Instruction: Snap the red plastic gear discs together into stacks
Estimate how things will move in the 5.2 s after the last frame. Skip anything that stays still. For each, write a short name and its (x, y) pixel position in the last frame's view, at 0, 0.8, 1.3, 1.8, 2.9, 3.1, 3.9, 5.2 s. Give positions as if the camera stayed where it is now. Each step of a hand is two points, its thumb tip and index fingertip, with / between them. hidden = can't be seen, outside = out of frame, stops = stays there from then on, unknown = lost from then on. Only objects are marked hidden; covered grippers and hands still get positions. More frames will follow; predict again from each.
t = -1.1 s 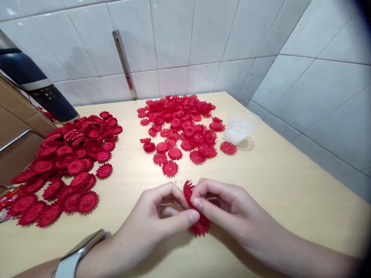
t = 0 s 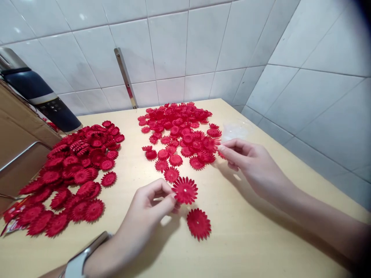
red gear disc: (185, 190) (192, 196) (194, 198) (196, 201) (194, 193) (192, 195) (189, 200) (199, 217)
left hand: (178, 199)/(176, 207) (191, 205)/(189, 219) (193, 208)/(191, 225) (191, 208)/(193, 217) (185, 197)/(192, 213) (182, 191)/(191, 213) (185, 191)/(190, 215) (194, 215)/(196, 214)
right hand: (217, 146)/(222, 154) (206, 205)/(198, 213) (211, 206)/(206, 221) (215, 213)/(208, 227) (202, 188)/(201, 185) (198, 187)/(201, 198) (205, 203)/(193, 207) (202, 204)/(207, 221)

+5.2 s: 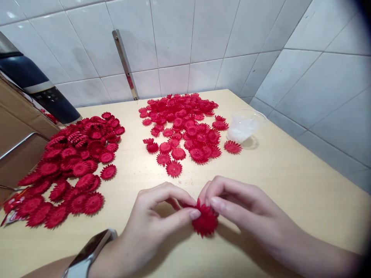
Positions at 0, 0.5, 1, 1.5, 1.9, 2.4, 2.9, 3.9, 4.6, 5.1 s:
red gear disc: (204, 215) (206, 221) (210, 222) (211, 224) (211, 224) (203, 205) (200, 206) (193, 204) (196, 208) (198, 209)
left hand: (198, 212)/(200, 212) (199, 217)/(202, 219) (199, 219)/(209, 223) (201, 220)/(211, 227) (202, 224)/(210, 229) (197, 216)/(197, 216) (196, 212)/(206, 233) (186, 207)/(180, 226) (196, 207)/(199, 227) (195, 205)/(200, 225)
right hand: (208, 202)/(213, 221) (201, 210)/(203, 219) (201, 211)/(205, 222) (202, 211)/(207, 225) (201, 219)/(209, 228) (214, 211)/(209, 229) (211, 205)/(213, 217) (226, 160)/(231, 165) (212, 211)/(205, 224) (213, 205)/(201, 214)

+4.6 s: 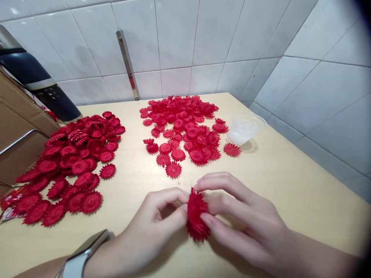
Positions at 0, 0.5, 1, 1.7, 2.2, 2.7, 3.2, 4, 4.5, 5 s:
red gear disc: (195, 208) (197, 210) (190, 192) (189, 190) (190, 192) (190, 199) (188, 196) (188, 198) (190, 199) (191, 201)
red gear disc: hidden hidden (209, 176) (214, 182) (215, 181) (217, 186) (220, 151) (221, 156) (228, 156) (231, 157)
left hand: (196, 208)/(198, 228) (194, 206)/(198, 226) (185, 192)/(180, 211) (184, 191)/(182, 209) (183, 192)/(182, 211) (184, 197)/(175, 216) (182, 194)/(173, 213) (182, 195)/(172, 215) (184, 197)/(172, 215) (185, 200)/(175, 217)
right hand: (211, 212)/(205, 224) (212, 206)/(201, 215) (207, 170)/(204, 166) (205, 181)/(206, 185) (208, 179)/(213, 190) (204, 177)/(225, 195) (216, 149)/(220, 161) (218, 153)/(210, 145) (220, 145)/(227, 168) (220, 150)/(214, 140)

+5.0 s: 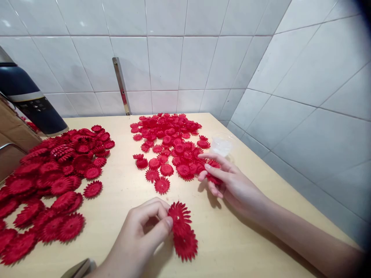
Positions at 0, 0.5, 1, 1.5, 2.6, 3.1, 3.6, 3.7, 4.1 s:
left hand: (173, 216)/(163, 236) (173, 217)/(165, 239) (174, 216)/(165, 238) (173, 216)/(165, 235) (182, 222)/(187, 246) (181, 220)/(185, 244) (184, 223)/(178, 200) (182, 225)/(180, 204) (173, 217)/(172, 207)
right hand: (204, 166)/(199, 157) (202, 174)/(195, 154) (200, 173)/(191, 153) (201, 175)/(190, 166) (189, 225)/(186, 234) (186, 220)/(188, 227) (190, 223)/(190, 233) (191, 225)/(189, 235) (194, 222)/(187, 227)

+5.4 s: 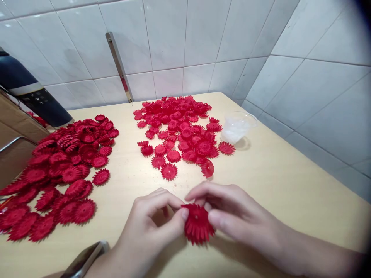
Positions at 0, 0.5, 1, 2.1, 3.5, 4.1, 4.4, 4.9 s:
red gear disc: (197, 219) (200, 211) (202, 213) (193, 198) (204, 175) hidden hidden hidden
red gear disc: (198, 235) (198, 235) (198, 235) (198, 235) (194, 226) (191, 203) (191, 201) (189, 206)
left hand: (189, 209)/(191, 227) (180, 197)/(185, 217) (195, 216)/(198, 207) (153, 173)/(158, 179) (178, 245)/(198, 237) (201, 238)/(201, 191) (192, 217)/(191, 193) (192, 219)/(194, 194)
right hand: (198, 216)/(187, 210) (194, 207)/(202, 238) (194, 213)/(209, 250) (197, 198)/(214, 214) (201, 179)/(214, 188) (195, 193)/(201, 203) (192, 198)/(200, 204) (189, 211)/(196, 220)

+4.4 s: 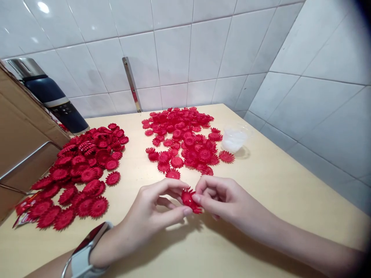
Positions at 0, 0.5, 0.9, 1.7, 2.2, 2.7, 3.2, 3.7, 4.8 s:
red gear disc: (192, 201) (190, 205) (187, 202) (189, 196) (193, 183) (206, 172) (205, 177) (205, 179) (213, 181)
red gear disc: hidden hidden hidden hidden (173, 180) (161, 173) (162, 173) (163, 178) (163, 173)
left hand: (192, 212)/(192, 193) (192, 215)/(194, 194) (194, 214)/(195, 200) (182, 197)/(185, 181) (168, 184)/(166, 177) (164, 175)/(167, 168) (167, 173)/(167, 173) (170, 175)/(168, 190) (168, 172)/(164, 189)
right hand: (192, 198)/(199, 203) (189, 208)/(196, 216) (189, 208)/(198, 212) (193, 190)/(202, 197) (201, 181)/(207, 186) (209, 169)/(217, 177) (203, 174)/(212, 183) (204, 175)/(213, 186) (204, 171)/(209, 177)

